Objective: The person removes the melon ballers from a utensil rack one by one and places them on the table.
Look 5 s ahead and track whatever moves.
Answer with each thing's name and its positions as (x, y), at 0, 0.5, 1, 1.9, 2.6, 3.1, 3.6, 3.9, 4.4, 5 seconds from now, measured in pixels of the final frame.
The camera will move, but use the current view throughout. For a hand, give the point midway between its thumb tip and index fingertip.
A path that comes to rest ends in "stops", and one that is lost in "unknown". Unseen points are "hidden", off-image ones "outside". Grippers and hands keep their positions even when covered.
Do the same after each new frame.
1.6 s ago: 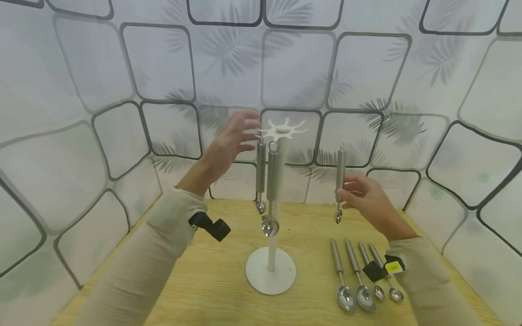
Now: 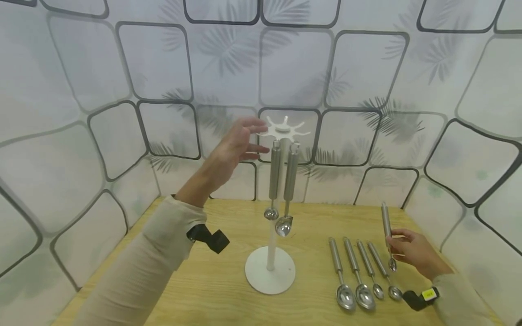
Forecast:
small steel melon baller: (388, 235) (396, 257) (396, 267) (395, 271) (395, 272) (393, 267) stops
large steel melon baller: (290, 187) (290, 187) (290, 187) (290, 187) (290, 187) (290, 187) (290, 187) (290, 187) (290, 190) (301, 189)
left hand: (259, 126) (267, 129) (267, 126) (269, 123) (270, 121) (272, 122) (275, 122) (278, 122) stops
right hand: (387, 236) (391, 256) (391, 267) (391, 270) (393, 267) (367, 228) (322, 202) (301, 188) (290, 188) (300, 187)

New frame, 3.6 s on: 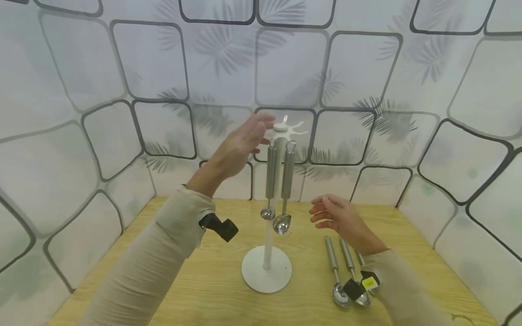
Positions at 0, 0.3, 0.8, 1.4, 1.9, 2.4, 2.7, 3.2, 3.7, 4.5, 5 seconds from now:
large steel melon baller: (286, 187) (286, 187) (286, 189) (297, 189) (329, 192) (359, 204) (376, 216) (396, 237) (401, 251) (398, 260) (397, 260)
right hand: (318, 201) (297, 188) (286, 187) (296, 187) (328, 190) (360, 197) (374, 210) (391, 227) (395, 243) (394, 252) unknown

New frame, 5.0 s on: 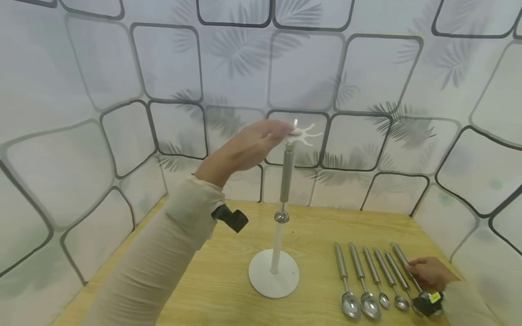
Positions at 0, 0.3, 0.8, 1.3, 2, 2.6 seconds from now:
medium steel melon baller: (286, 183) (286, 183) (286, 183) (286, 183) (307, 182) (324, 181)

